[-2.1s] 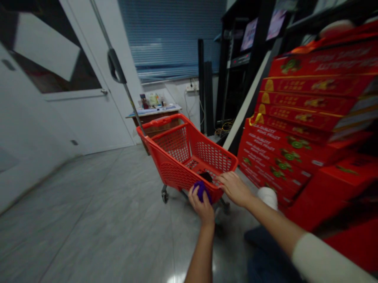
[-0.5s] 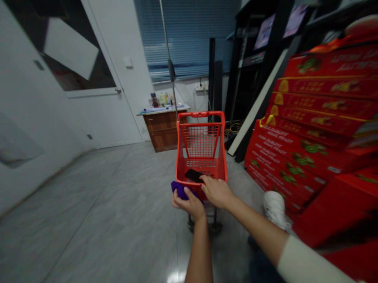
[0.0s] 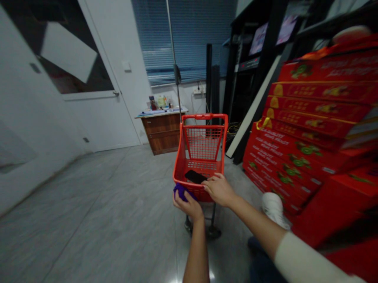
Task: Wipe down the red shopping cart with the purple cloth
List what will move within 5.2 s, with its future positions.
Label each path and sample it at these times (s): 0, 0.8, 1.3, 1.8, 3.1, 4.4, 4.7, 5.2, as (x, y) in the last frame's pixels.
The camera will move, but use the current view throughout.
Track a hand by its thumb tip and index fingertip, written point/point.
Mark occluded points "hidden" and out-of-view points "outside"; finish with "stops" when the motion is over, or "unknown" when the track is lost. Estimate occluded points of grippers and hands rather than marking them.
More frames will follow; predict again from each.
red shopping cart: (201, 161) (205, 161) (204, 160) (207, 161) (211, 167) (218, 161) (221, 166) (225, 169)
purple cloth: (181, 192) (208, 205) (204, 195) (172, 189) (163, 203) (200, 175) (187, 176) (195, 172)
left hand: (185, 193)/(179, 190) (213, 203)/(206, 200) (208, 198)/(204, 193) (183, 177)/(183, 170) (183, 188)/(183, 181) (205, 177)/(204, 171) (189, 175)/(188, 174) (199, 170)/(196, 171)
right hand: (204, 185)/(203, 187) (202, 187)/(198, 186) (204, 182)/(207, 189) (207, 184)/(208, 190) (206, 181)/(203, 180) (214, 170)/(212, 168) (228, 161)/(228, 163) (230, 163)/(228, 167)

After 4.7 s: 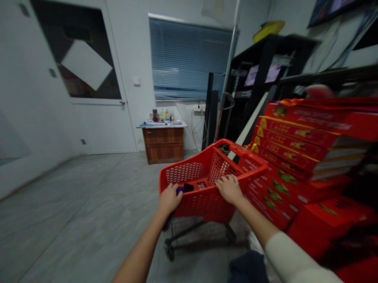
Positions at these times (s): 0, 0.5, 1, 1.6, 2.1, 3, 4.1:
purple cloth: (178, 192) (186, 188) (197, 186) (190, 183) (207, 180) (227, 177) (227, 178)
left hand: (180, 191)/(179, 189) (190, 187)/(187, 187) (199, 187)/(198, 184) (192, 182)/(190, 181) (210, 182)/(210, 180) (228, 181)/(228, 176) (232, 180)/(229, 178)
right hand: (216, 182)/(216, 183) (217, 183)/(216, 186) (213, 184)/(212, 186) (225, 181)/(225, 177) (233, 179)/(232, 179) (242, 179)/(240, 176) (243, 182)/(238, 170)

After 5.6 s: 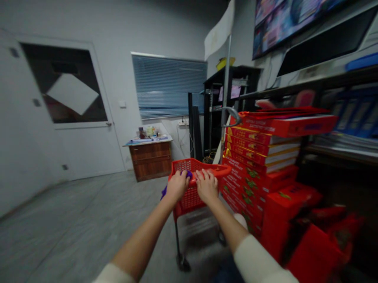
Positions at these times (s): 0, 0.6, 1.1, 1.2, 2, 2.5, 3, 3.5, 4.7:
red shopping cart: (195, 187) (198, 190) (196, 195) (196, 195) (189, 198) (186, 198) (193, 194) (198, 197) (192, 191)
purple cloth: (184, 176) (189, 172) (192, 174) (198, 173) (199, 180) (194, 179) (190, 176) (184, 177) (201, 178)
left hand: (188, 177)/(187, 175) (191, 173)/(189, 173) (193, 175)/(193, 172) (198, 176)/(197, 172) (198, 184)/(198, 181) (194, 183)/(193, 181) (190, 181)/(190, 178) (185, 179)/(184, 177) (204, 184)/(202, 181)
right hand: (197, 178)/(197, 171) (212, 177)/(211, 171) (207, 180)/(207, 173) (206, 181)/(206, 173) (206, 187)/(204, 183) (204, 187)/(200, 185) (218, 185)/(213, 185) (206, 184)/(205, 184) (213, 182)/(209, 178)

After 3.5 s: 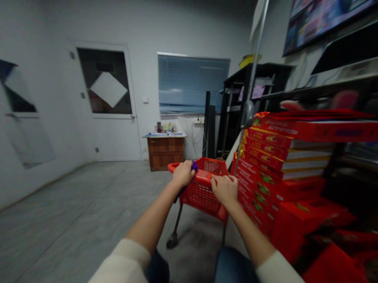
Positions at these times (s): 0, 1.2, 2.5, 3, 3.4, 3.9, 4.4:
red shopping cart: (204, 189) (198, 182) (196, 176) (197, 179) (197, 180) (197, 184) (195, 183)
purple cloth: (193, 168) (208, 171) (188, 165) (185, 169) (176, 175) (176, 185) (171, 189)
left hand: (193, 170)/(193, 169) (211, 177)/(210, 175) (187, 168)/(188, 167) (186, 174)/(187, 170) (181, 182)/(182, 177) (180, 191)/(184, 190) (180, 194)/(182, 192)
right hand: (213, 178)/(212, 178) (220, 178)/(217, 174) (201, 176)/(201, 171) (192, 177)/(192, 172) (190, 177)/(186, 174) (192, 183)/(185, 175) (195, 188)/(191, 178)

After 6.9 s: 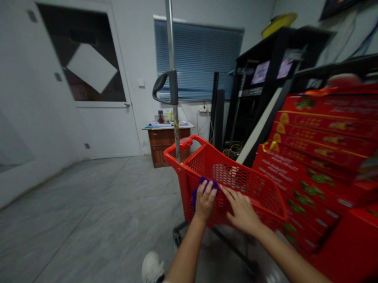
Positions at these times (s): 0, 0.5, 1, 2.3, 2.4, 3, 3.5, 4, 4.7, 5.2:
red shopping cart: (221, 189) (221, 190) (220, 190) (217, 190) (218, 190) (216, 186) stops
purple cloth: (204, 190) (187, 183) (207, 186) (199, 193) (203, 194) (216, 203) (213, 205) (218, 206) (229, 213) (231, 224)
left hand: (210, 193)/(214, 187) (201, 174)/(203, 173) (217, 185)/(217, 183) (203, 194)/(200, 187) (206, 198)/(202, 192) (217, 209)/(214, 201) (216, 207)/(207, 202) (220, 210)/(211, 204) (230, 219)/(232, 212) (236, 227)/(242, 225)
right hand: (231, 212)/(221, 185) (230, 213)/(219, 186) (245, 203)/(237, 194) (249, 212)/(238, 199) (249, 214)/(238, 198) (236, 211)/(227, 196) (232, 210)/(224, 192) (244, 217)/(234, 195) (247, 217)/(237, 199) (249, 219)/(240, 200)

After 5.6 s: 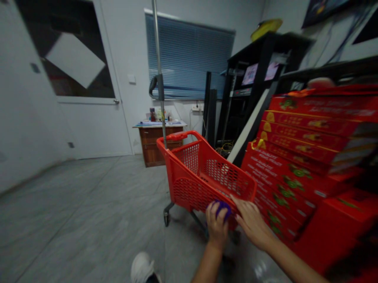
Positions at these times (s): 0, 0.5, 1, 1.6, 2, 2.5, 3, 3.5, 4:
red shopping cart: (204, 181) (206, 177) (208, 178) (210, 179) (209, 177) (212, 175) stops
purple cloth: (222, 210) (212, 190) (210, 191) (215, 203) (190, 211) (189, 209) (198, 207) (203, 212) (196, 198)
left hand: (224, 216)/(228, 209) (218, 188)/(217, 183) (218, 191)/(215, 186) (221, 202)/(218, 197) (211, 198)/(209, 195) (207, 192)/(204, 191) (208, 189)/(205, 188) (211, 193)/(206, 192) (200, 199)/(194, 192)
right hand: (237, 213)/(232, 195) (233, 213)/(230, 197) (239, 212)/(230, 205) (225, 209)/(226, 207) (230, 198)/(227, 197) (227, 202)/(220, 195) (226, 204)/(223, 201) (225, 196)/(218, 190) (219, 198)/(217, 196)

